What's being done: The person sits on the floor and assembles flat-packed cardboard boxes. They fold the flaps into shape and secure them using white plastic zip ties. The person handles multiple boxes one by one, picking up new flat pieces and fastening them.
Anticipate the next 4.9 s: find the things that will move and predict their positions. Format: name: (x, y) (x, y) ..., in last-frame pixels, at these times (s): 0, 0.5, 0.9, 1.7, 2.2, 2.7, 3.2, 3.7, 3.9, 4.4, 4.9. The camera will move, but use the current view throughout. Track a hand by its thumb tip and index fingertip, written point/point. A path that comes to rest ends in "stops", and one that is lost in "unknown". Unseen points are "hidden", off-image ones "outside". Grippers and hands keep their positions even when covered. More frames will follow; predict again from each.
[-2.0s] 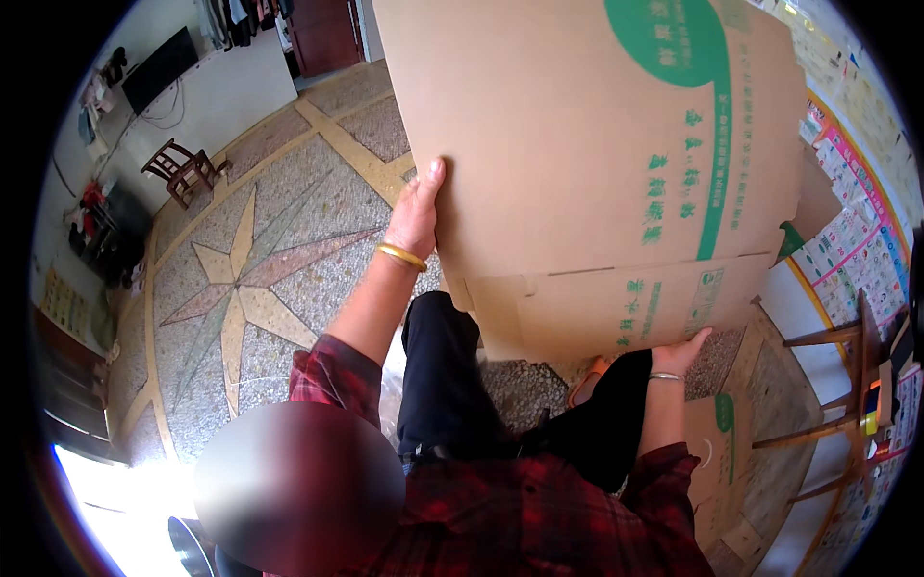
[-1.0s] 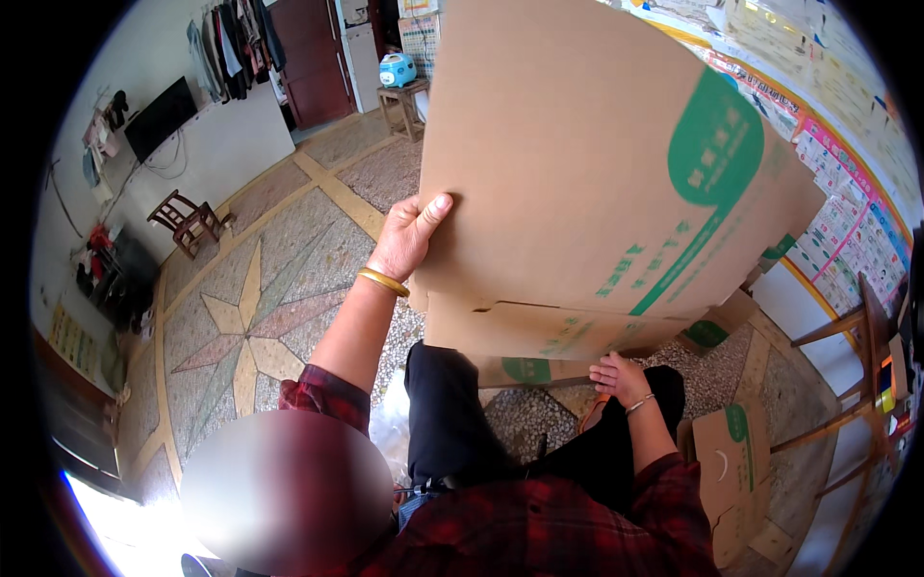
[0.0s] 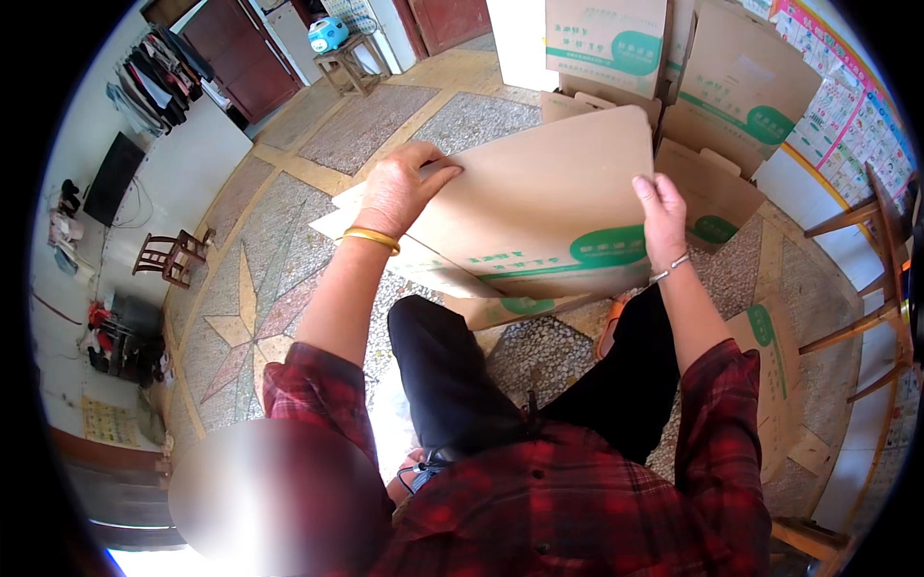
flat cardboard box with green print: (527, 209) (554, 219) (533, 228) (524, 227) (516, 231) (516, 226) (513, 224) (516, 225) (515, 225) (525, 223) (513, 239)
left hand: (451, 170)/(438, 162) (537, 187)/(512, 188) (513, 179)/(515, 161) (532, 184)/(518, 179) (539, 194)/(524, 194) (490, 187)/(470, 192) (492, 190)/(471, 195) (501, 196)/(483, 199) (511, 207)/(494, 207) (515, 197)/(500, 202) (520, 216)/(514, 187)
right hand: (636, 180)/(634, 184) (660, 198)/(654, 200) (657, 196)/(666, 178) (559, 247)/(564, 213) (555, 244)/(568, 217) (541, 267)/(546, 233) (520, 267)/(528, 231) (519, 269)/(531, 235) (525, 258)/(537, 229) (539, 258)/(546, 238) (593, 205)/(587, 183)

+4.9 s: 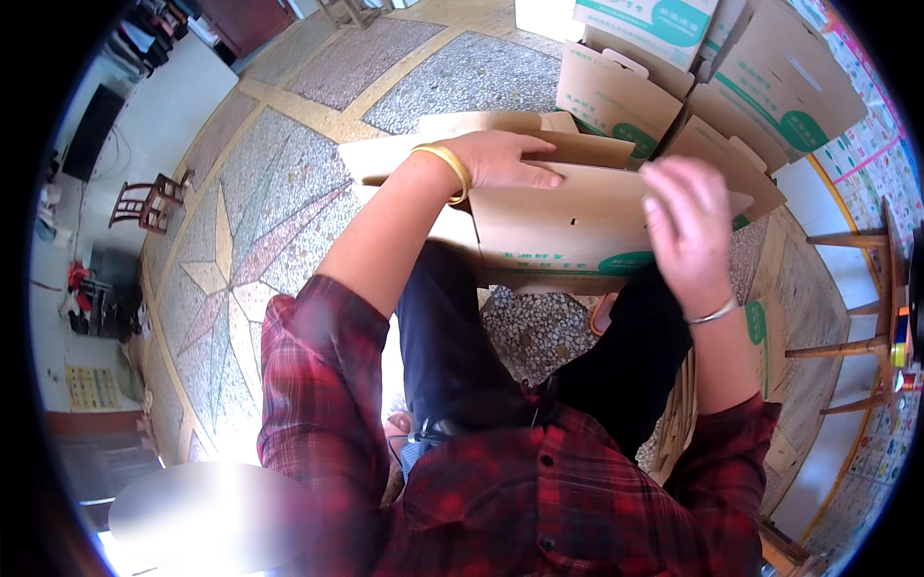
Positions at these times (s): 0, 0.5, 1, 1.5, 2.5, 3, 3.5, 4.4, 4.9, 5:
flat cardboard box with green print: (541, 209) (487, 226) (509, 205) (527, 201) (533, 197) (523, 199) (523, 204) (507, 208) (517, 205) (521, 203)
clear plastic bag: hidden (399, 346) (399, 346) (399, 348) (361, 322) (359, 327) (374, 331) (360, 320) (389, 337) (394, 341)
left hand: (558, 187)/(548, 146) (360, 201)/(376, 189) (364, 391)/(365, 395) (364, 394)/(368, 396) (325, 344)/(332, 339) (322, 365)/(334, 368) (336, 382)/(342, 380) (331, 350)/(342, 342) (367, 371)/(367, 372) (377, 371)/(374, 375)
right hand: (657, 197)/(658, 170) (656, 191)/(668, 182) (695, 182)/(701, 173) (712, 170)/(723, 161) (712, 170)/(723, 160) (703, 172)/(714, 165) (707, 180)/(719, 166) (695, 178)/(706, 166) (702, 177)/(714, 164) (707, 180)/(719, 167)

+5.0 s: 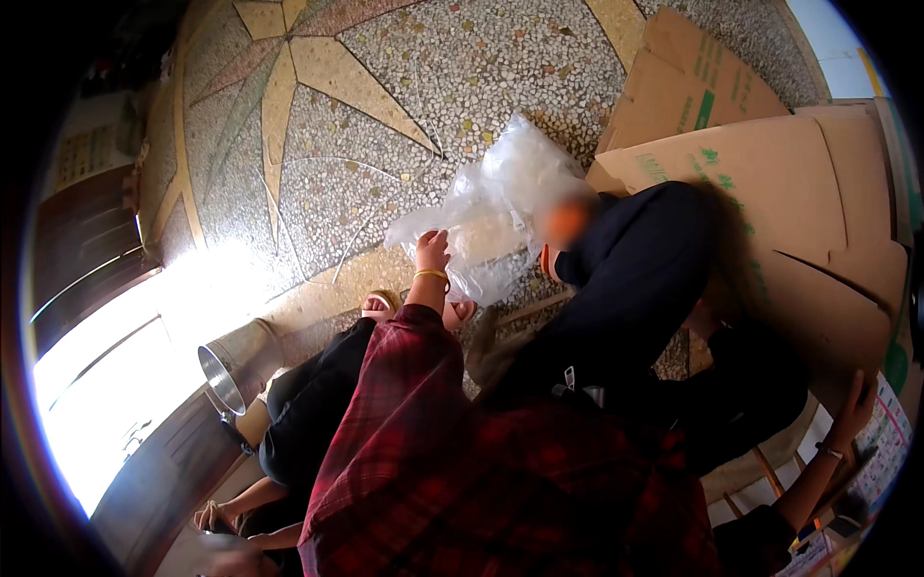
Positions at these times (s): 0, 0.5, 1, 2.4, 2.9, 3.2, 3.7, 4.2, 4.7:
flat cardboard box with green print: (783, 245) (777, 240) (783, 242) (786, 200) (775, 186) (753, 176) stops
clear plastic bag: (494, 209) (482, 220) (484, 220) (504, 217) (565, 194) (591, 193) (569, 211) (660, 394) (630, 450)
left hand: (447, 228)/(437, 226) (443, 277)/(416, 254) (417, 265)/(413, 252) (392, 164)/(444, 141) (539, 69)/(575, 86) (632, 45)/(634, 47) outside unknown
right hand: (862, 375)/(869, 367) (862, 363)/(866, 358) (864, 368)/(868, 362) (889, 303)/(889, 301) (882, 254)/(892, 250) (835, 216)/(843, 200) (568, 203)/(566, 187) (577, 195)/(570, 194) (565, 204)/(561, 203)

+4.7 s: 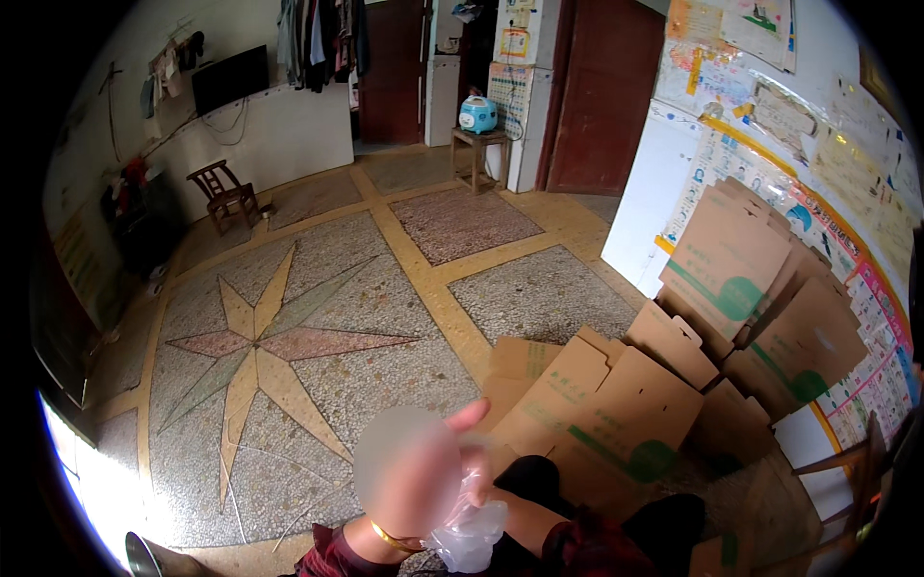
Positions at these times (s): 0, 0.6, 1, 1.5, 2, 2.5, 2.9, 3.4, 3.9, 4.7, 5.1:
clear plastic bag: (465, 527) (459, 538) (456, 519) (413, 463) (422, 442) (424, 435) (405, 453) (390, 478) (381, 473) (415, 470) (409, 490)
white plastic handle strip: hidden hidden hidden hidden hidden (435, 491) (444, 480) (453, 474) (482, 449) hidden hidden
left hand: (419, 435)/(483, 402) (413, 447)/(472, 408) (415, 425)/(477, 397) (364, 386)/(426, 368) (357, 388)/(418, 380) (355, 399)/(421, 390) (325, 414)/(384, 423) (359, 441)/(368, 437) (337, 444)/(317, 411) (408, 489)/(413, 460) (371, 480)/(369, 475)
right hand: (447, 479)/(446, 480) (448, 484)/(448, 485) (451, 488)/(452, 489) (454, 475)/(456, 477) (460, 470)/(457, 471) (446, 491)/(442, 495) (461, 473)/(458, 470) (467, 465)/(462, 463) (510, 428)/(506, 422) (710, 481)/(713, 471) (713, 490)/(716, 478)

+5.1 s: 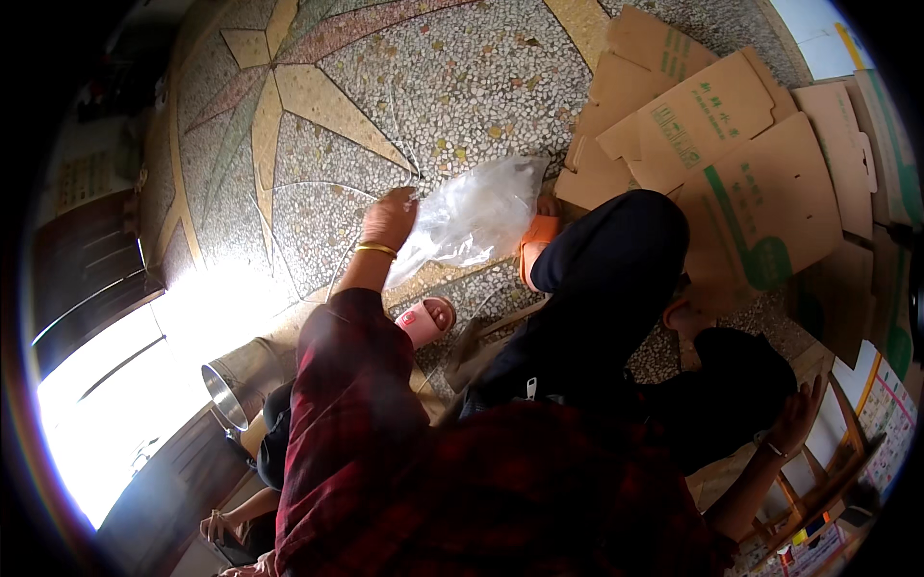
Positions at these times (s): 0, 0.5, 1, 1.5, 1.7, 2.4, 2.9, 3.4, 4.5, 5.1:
clear plastic bag: (474, 213) (465, 228) (469, 234) (465, 224) (462, 209) (470, 213) (465, 207) (459, 207) (465, 202) (468, 192)
left hand: (419, 206)/(418, 196) (493, 277)/(498, 264) (486, 253)/(490, 249) (476, 213)/(469, 211) (481, 209)/(478, 202) (489, 219)/(489, 218) (483, 214)/(485, 215) (475, 229)/(477, 225) (482, 196)/(473, 170) (513, 182)/(508, 161)

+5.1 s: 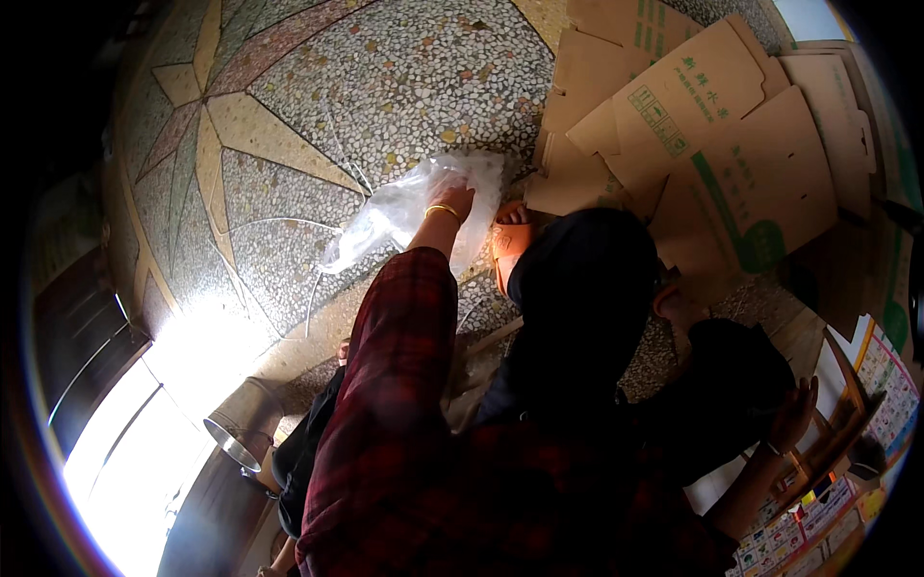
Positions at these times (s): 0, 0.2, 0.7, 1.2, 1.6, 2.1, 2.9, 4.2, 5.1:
clear plastic bag: (426, 209) (423, 213) (422, 230) (422, 225) (422, 233) (429, 230) (434, 221) (448, 240) (448, 240)
white plastic handle strip: hidden hidden hidden hidden hidden hidden hidden (444, 249) (513, 279)
left hand: (474, 190)/(464, 166) (463, 193)/(457, 171) (453, 212)/(455, 208) (464, 202)/(465, 183) (458, 207)/(459, 199) (441, 194)/(437, 198) (449, 213)/(442, 210) (445, 252)/(440, 258) (456, 244)/(487, 236)
right hand: (808, 394)/(812, 377) (812, 388)/(813, 371) (812, 386)/(814, 369) (810, 383)/(813, 367) (810, 380)/(812, 364) (807, 385)/(809, 368) (803, 386)/(807, 371) (798, 389)/(800, 373) (786, 393)/(796, 380)

